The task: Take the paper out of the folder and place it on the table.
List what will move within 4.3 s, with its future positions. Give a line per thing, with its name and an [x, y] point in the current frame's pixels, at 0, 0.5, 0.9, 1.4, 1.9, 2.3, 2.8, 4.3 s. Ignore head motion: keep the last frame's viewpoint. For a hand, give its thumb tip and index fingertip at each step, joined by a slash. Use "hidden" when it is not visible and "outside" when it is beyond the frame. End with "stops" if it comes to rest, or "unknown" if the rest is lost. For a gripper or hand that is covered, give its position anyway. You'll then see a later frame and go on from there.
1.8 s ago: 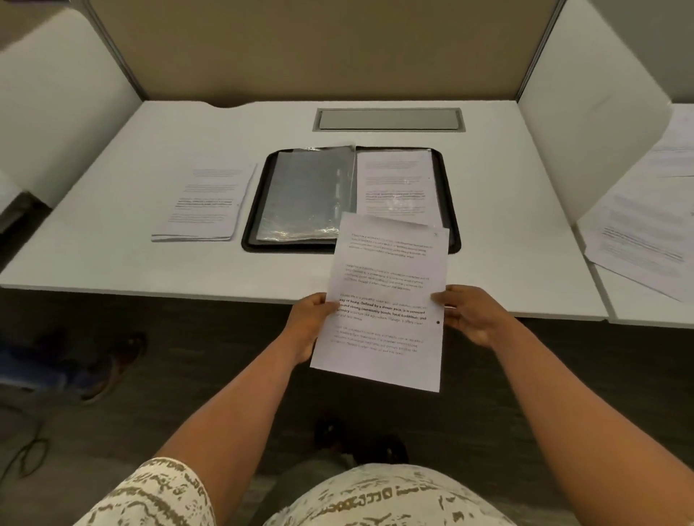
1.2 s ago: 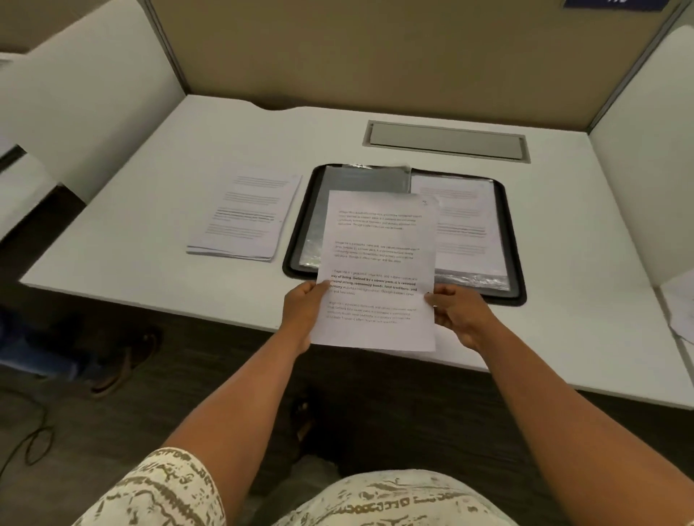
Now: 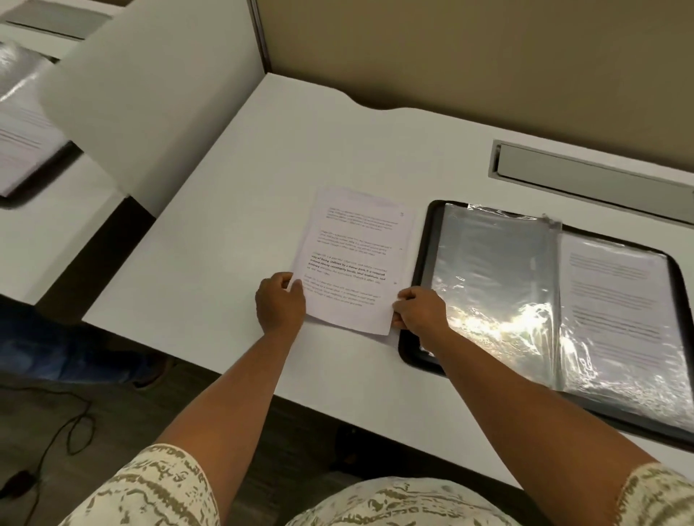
left hand: [295, 280]/[292, 276] [296, 286]/[281, 276] [319, 285]/[315, 274] [446, 321]/[452, 311] [569, 360]/[575, 337] [563, 354]/[541, 345] [591, 332]/[575, 326] [616, 409]/[627, 364]
right hand: [397, 307]/[398, 299] [392, 301]/[391, 308] [428, 301]/[423, 289] [542, 354]/[562, 340] [627, 392]/[688, 397] [632, 391]/[644, 364] [674, 394]/[667, 386] outside

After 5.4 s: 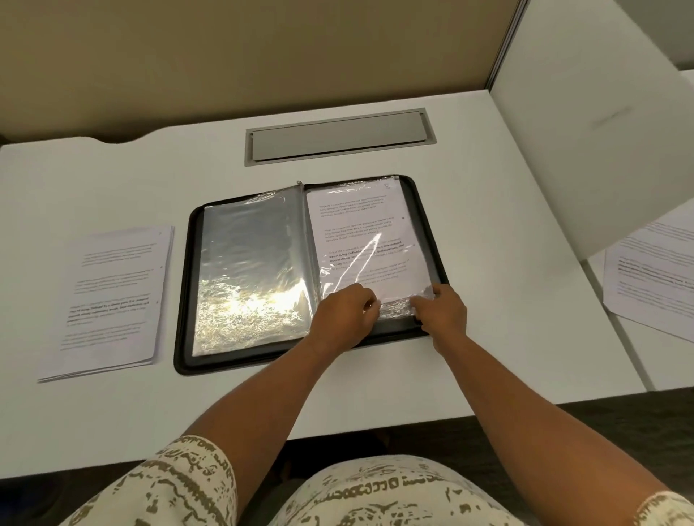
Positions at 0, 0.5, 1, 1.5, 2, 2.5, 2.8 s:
printed paper sheet: [367, 241] [369, 245] [373, 284] [380, 343] [399, 406] [413, 411] [386, 371]
left hand: [376, 299]/[372, 305] [372, 311]/[371, 311] [326, 338]/[325, 323] [326, 379]/[317, 364] [336, 449]/[339, 443] [353, 478]/[361, 457] [327, 434]/[332, 421]
right hand: [410, 298]/[422, 291] [417, 294]/[426, 309] [425, 336]/[426, 332] [430, 421]/[430, 408] [445, 441]/[445, 433] [465, 432]/[461, 425] [448, 403]/[437, 390]

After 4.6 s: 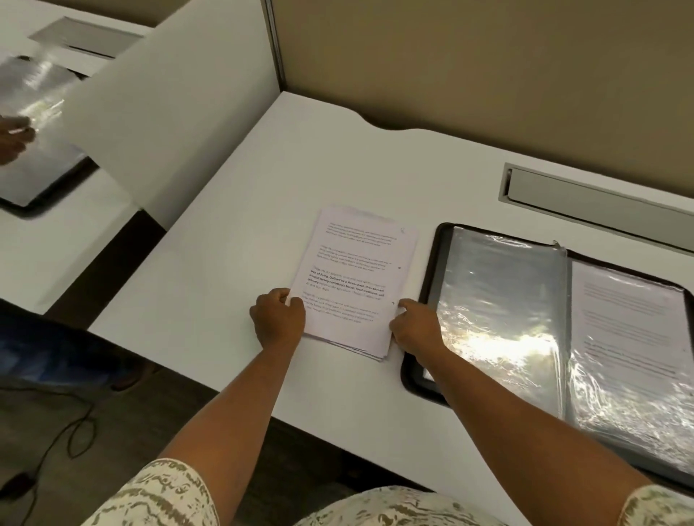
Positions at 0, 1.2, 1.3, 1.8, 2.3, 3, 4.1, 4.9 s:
left hand: [293, 301]/[293, 294] [505, 350]/[502, 331] [537, 371]/[537, 349] [559, 382]/[544, 371] [614, 355]/[573, 328] [484, 326]/[468, 296] [654, 441]/[636, 424] [658, 432]/[651, 433]
right hand: [398, 323]/[393, 313] [561, 375]/[562, 354] [599, 397]/[621, 380] [644, 436]/[672, 425] [603, 421]/[578, 395] [682, 463]/outside outside outside

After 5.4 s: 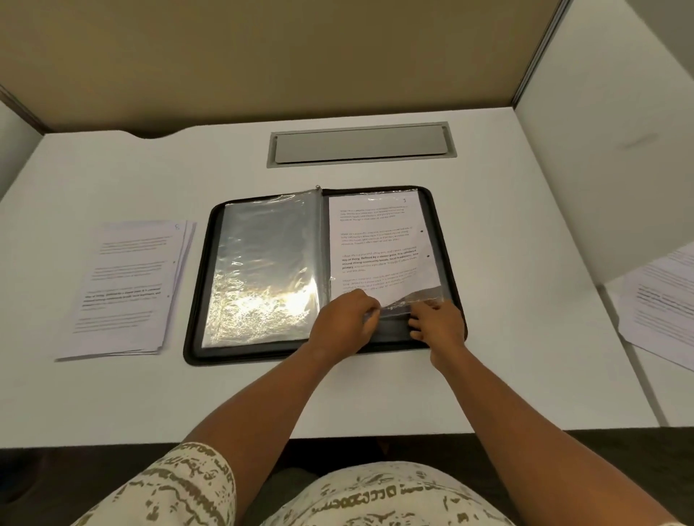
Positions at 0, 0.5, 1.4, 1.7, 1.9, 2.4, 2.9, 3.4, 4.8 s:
printed paper sheet: [381, 247] [381, 260] [375, 282] [379, 301] [379, 322] [387, 370] [404, 409] [411, 415] [181, 268]
left hand: [378, 310]/[380, 309] [365, 311]/[367, 311] [311, 344]/[317, 349] [313, 353]/[318, 356] [316, 354]/[320, 359] [328, 408]/[332, 410] [342, 423]/[344, 409] [342, 450]/[347, 449] [111, 310]/[121, 306]
right hand: [412, 301]/[413, 303] [415, 313]/[418, 311] [413, 344]/[416, 336] [404, 373]/[408, 358] [408, 398]/[414, 381] [433, 403]/[432, 401] [458, 435]/[450, 425] [479, 452]/[472, 442] [228, 307]/[222, 305]

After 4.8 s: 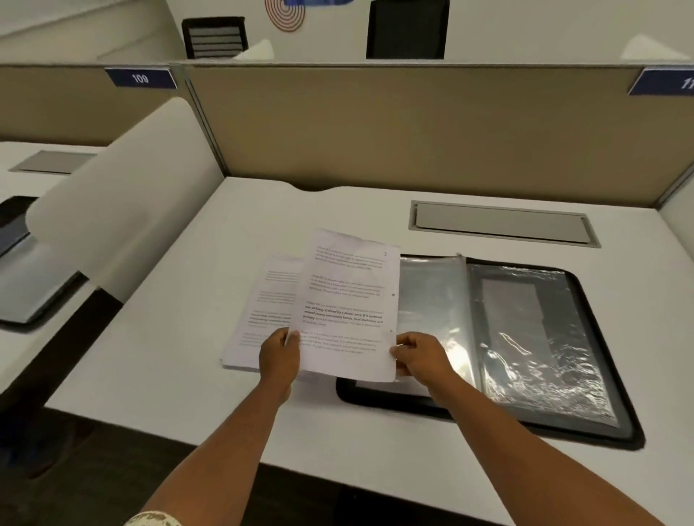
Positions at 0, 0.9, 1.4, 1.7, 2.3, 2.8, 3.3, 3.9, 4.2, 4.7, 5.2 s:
printed paper sheet: [347, 306] [288, 312] stops
black folder with clear sleeves: [475, 341] [475, 341] [475, 341] [475, 341] [475, 341] [475, 341] [475, 341] [475, 341] [468, 338] [510, 341] [556, 354]
left hand: [294, 332]/[299, 330] [237, 321]/[236, 320] [297, 313]/[297, 305] [373, 311]/[372, 306] [402, 313]/[402, 324] [464, 310]/[472, 307] [508, 335]/[505, 323] [509, 356]/[482, 328] [497, 347]/[484, 332] [530, 349]/[521, 339] [579, 379]/[563, 349]
right hand: [396, 352]/[390, 348] [325, 345]/[322, 350] [376, 310]/[377, 301] [428, 309]/[433, 292] [475, 336]/[474, 340] [514, 327]/[507, 331] [604, 315]/[582, 332] [597, 367]/[609, 377] [602, 370]/[605, 380] [686, 380]/[687, 389] outside

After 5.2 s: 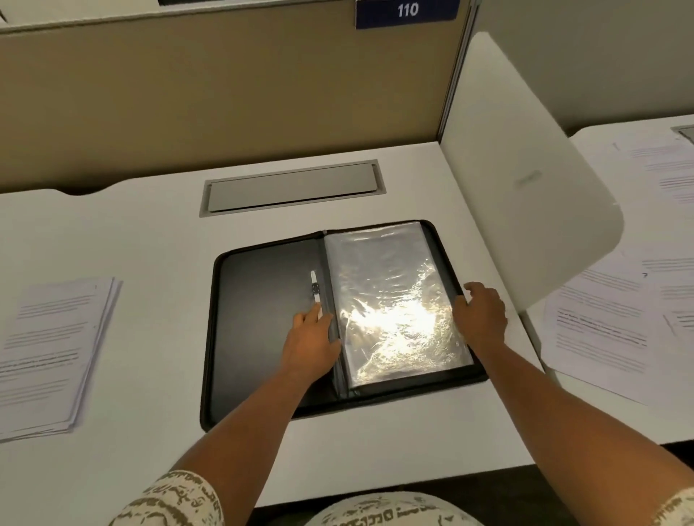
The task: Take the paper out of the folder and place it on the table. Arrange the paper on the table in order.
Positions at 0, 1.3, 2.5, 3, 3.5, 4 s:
printed paper sheet: [43, 356] [43, 356] [43, 356] [43, 356] [39, 357] [81, 356]
stack of printed papers: [46, 359] [46, 359] [46, 359] [46, 359] [42, 361] [82, 359]
black folder with clear sleeves: [334, 316] [370, 315] stops
left hand: [340, 338]/[331, 311] [320, 358]/[313, 328] [58, 390]/[61, 380] outside outside [13, 390]/[19, 387]
right hand: [463, 301]/[466, 290] [369, 337]/[378, 316] [139, 359]/[136, 356] [80, 378]/[78, 379] [67, 379]/[96, 370] [126, 372]/[127, 378]

